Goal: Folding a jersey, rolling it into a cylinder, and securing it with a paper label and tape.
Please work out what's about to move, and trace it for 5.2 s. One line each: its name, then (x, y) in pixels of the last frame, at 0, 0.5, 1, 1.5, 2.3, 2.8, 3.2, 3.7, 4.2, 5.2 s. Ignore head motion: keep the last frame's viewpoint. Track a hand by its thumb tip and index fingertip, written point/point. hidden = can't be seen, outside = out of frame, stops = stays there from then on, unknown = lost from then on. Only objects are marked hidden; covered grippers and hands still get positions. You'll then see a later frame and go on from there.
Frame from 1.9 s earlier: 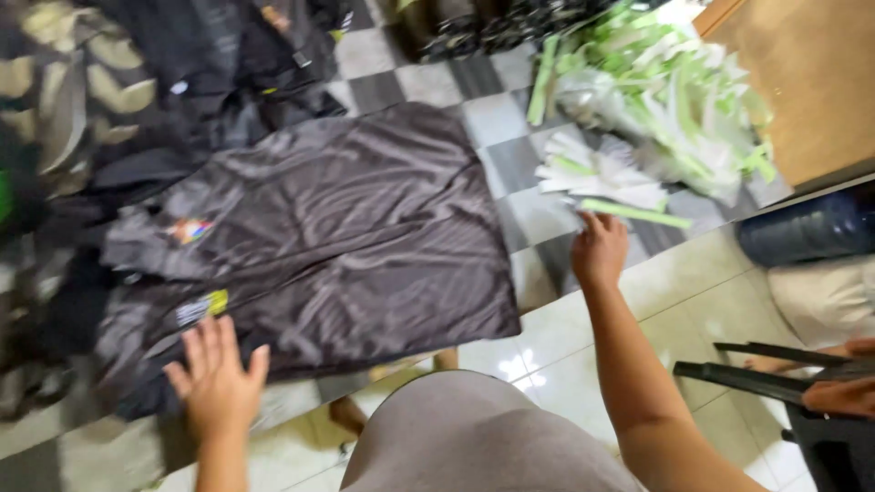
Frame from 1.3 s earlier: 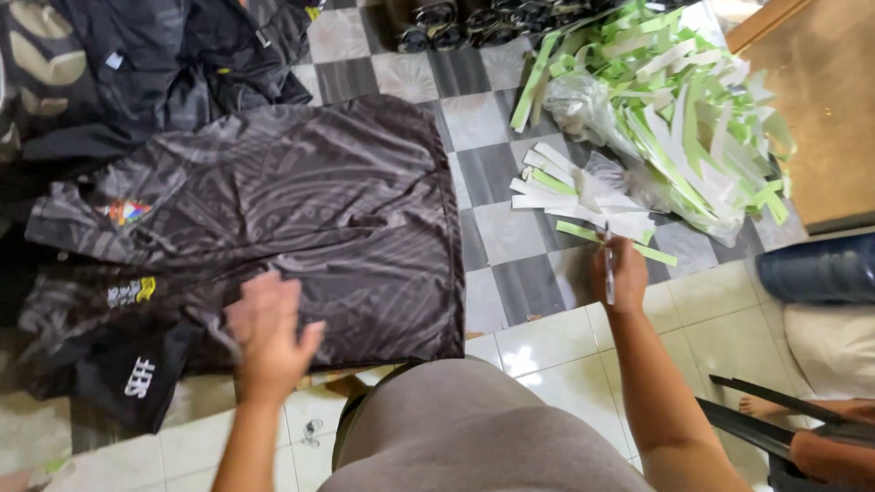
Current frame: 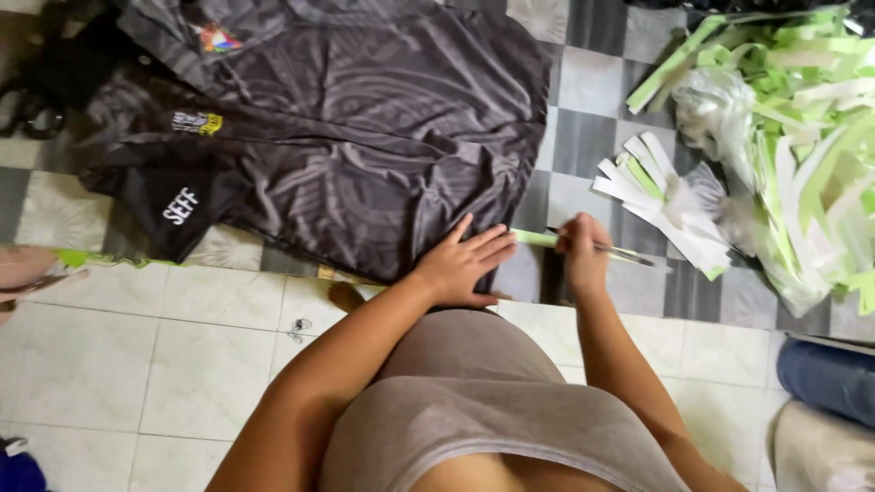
green paper label strip: (571, 245) (573, 249) (572, 248) (573, 248) (579, 248) (579, 247) (574, 248) (575, 248) (577, 250) (623, 242)
right hand: (582, 216)/(565, 232) (565, 219)/(563, 245) (562, 222)/(562, 248) (565, 222)/(565, 248) (571, 227)/(566, 238) (573, 224)/(573, 242) (571, 226)/(573, 251) (571, 224)/(574, 250) (576, 224)/(577, 252) (639, 238)/(649, 249)

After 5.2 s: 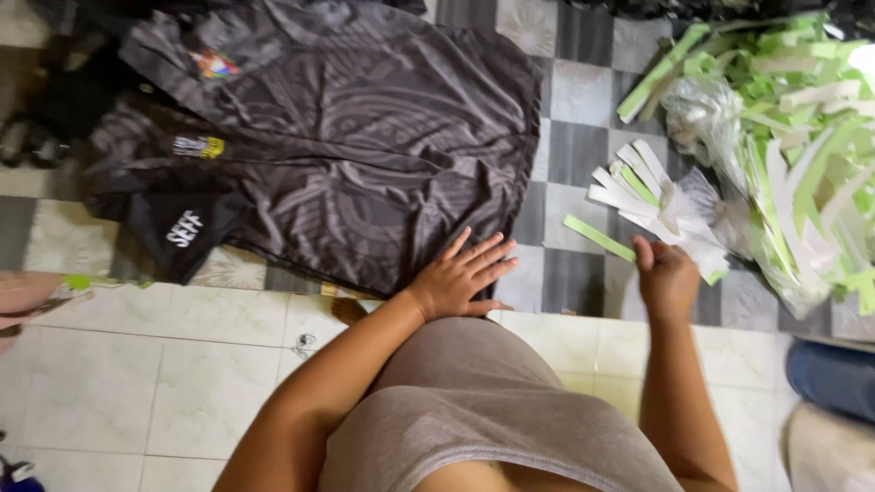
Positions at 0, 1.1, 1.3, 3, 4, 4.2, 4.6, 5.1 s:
dark grey jersey with gold print: (328, 153) (283, 181) (271, 165) (292, 82) (304, 137) (297, 112) (297, 135) (308, 136)
left hand: (499, 307)/(515, 260) (41, 291)/(30, 302) outside outside outside outside (55, 101)/(53, 93) (139, 156)/(140, 145)
right hand: (631, 242)/(643, 252) (569, 273)/(565, 268) (588, 179)/(576, 178) (607, 166)/(601, 141) (587, 170)/(588, 180) (598, 145)/(599, 158) (543, 138)/(552, 146) (536, 142)/(549, 150)

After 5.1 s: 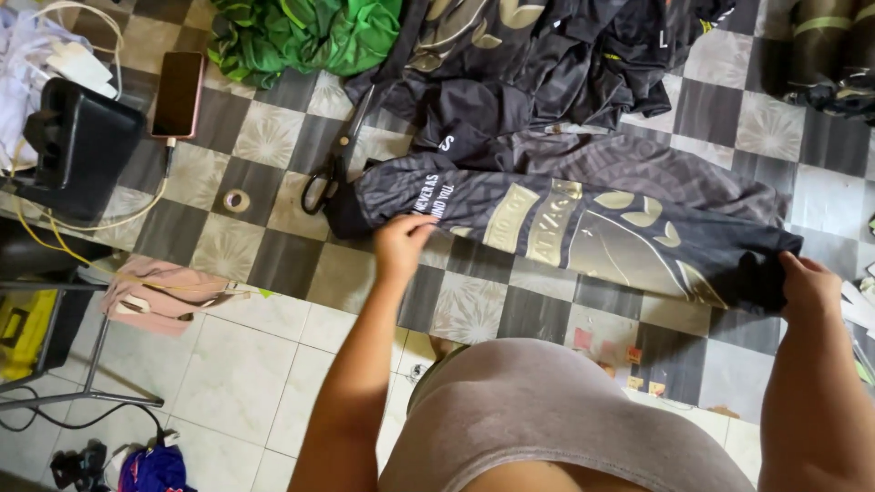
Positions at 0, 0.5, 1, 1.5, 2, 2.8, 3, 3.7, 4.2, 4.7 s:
dark grey jersey with gold print: (567, 223) (567, 222) (561, 222) (576, 210) (650, 95) (569, 232) (564, 238) (559, 253) (574, 258) (567, 241)
left hand: (430, 226)/(433, 217) (426, 254)/(431, 249) (341, 370)/(325, 331) (378, 175)/(371, 170) outside (348, 256)/(345, 251) (331, 258)/(328, 258) (417, 237)/(412, 198) (441, 187)/(436, 161) (393, 244)/(414, 242)
right hand: (781, 249)/(789, 256) (779, 247)/(781, 255) (778, 248)/(779, 257) (787, 270)/(789, 268) outside (769, 358)/(770, 368) (771, 387)/(785, 389) (696, 313)/(734, 290) (508, 222)/(523, 200) (483, 270)/(479, 270)

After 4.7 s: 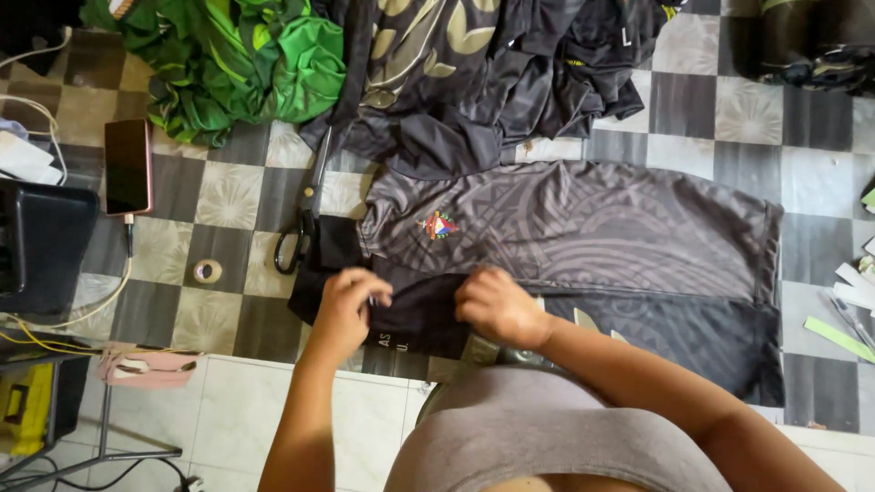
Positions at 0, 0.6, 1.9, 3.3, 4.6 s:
dark grey jersey with gold print: (547, 273) (536, 268) (530, 304) (536, 311) (478, 310)
left hand: (369, 300)/(390, 297) (410, 164)/(391, 152) (375, 314)/(368, 299) (408, 279)/(371, 237) (433, 301)/(427, 264)
right hand: (463, 320)/(461, 315) (659, 193)/(667, 161) (786, 382)/(752, 354) (735, 325)/(787, 314) (598, 339)/(595, 288)

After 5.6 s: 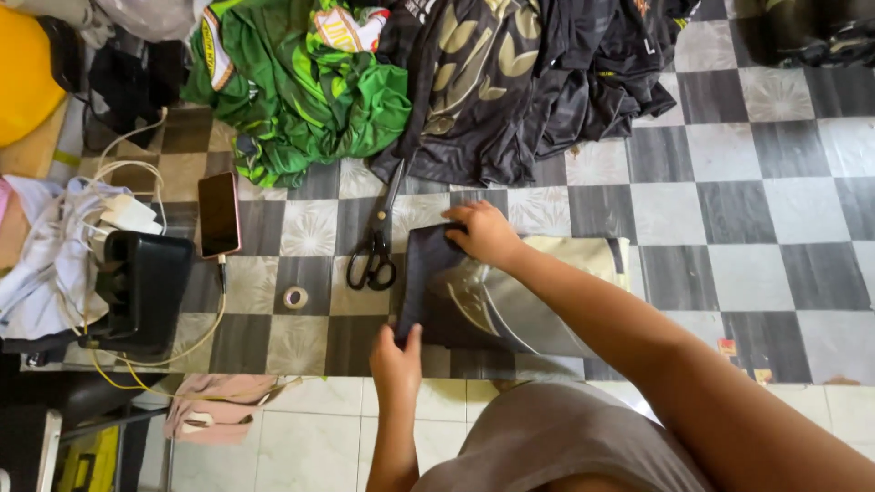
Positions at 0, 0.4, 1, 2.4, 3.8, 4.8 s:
dark grey jersey with gold print: (509, 294) (524, 307) (799, 151) (716, 213) (706, 222) (691, 240)
left hand: (421, 328)/(403, 338) (437, 316)/(420, 310) (669, 171)/(729, 148) (667, 278)/(667, 263) (666, 290)/(688, 272) (656, 302)/(675, 266)
right hand: (447, 238)/(445, 215) (478, 266)/(492, 248) outside (743, 305)/(745, 274) (718, 303)/(718, 276) (716, 301)/(720, 273)

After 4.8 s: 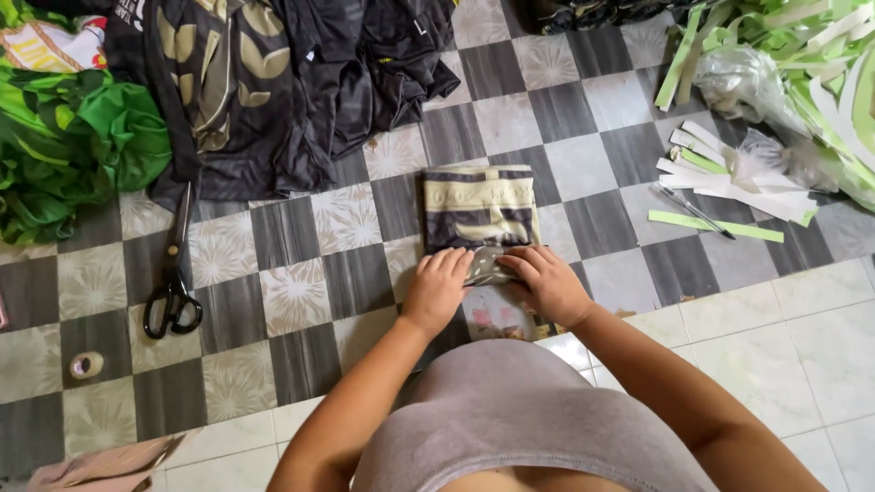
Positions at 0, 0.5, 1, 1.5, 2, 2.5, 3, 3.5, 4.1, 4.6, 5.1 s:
dark grey jersey with gold print: (480, 225) (476, 248) (477, 246) (473, 266) (486, 260) (490, 263) (486, 264) (484, 261) (483, 269) (483, 275) (449, 273)
pen: (694, 212) (694, 212) (694, 212) (694, 212) (698, 203) (729, 196) stops
green paper label strip: (715, 225) (715, 225) (715, 225) (715, 225) (715, 225) (715, 225) (679, 248) (486, 262) (485, 268) (480, 271) (450, 274)
left hand: (465, 289)/(470, 253) (456, 255)/(441, 251) (469, 292)/(479, 247) (478, 264)/(465, 245) (475, 250)/(477, 236) (474, 255)/(475, 237) (473, 259)/(469, 242) (475, 264)/(461, 245) (479, 254)/(459, 255) (480, 266)/(461, 260) (432, 259)/(438, 256)
right hand: (503, 282)/(498, 256) (496, 254)/(495, 251) (487, 297)/(492, 247) (489, 263)/(493, 248) (692, 223)/(703, 206) (719, 216)/(718, 208) (670, 257)/(670, 251) (490, 267)/(497, 265) (500, 287)/(508, 279) (495, 300)/(499, 292) (470, 285)/(476, 273)

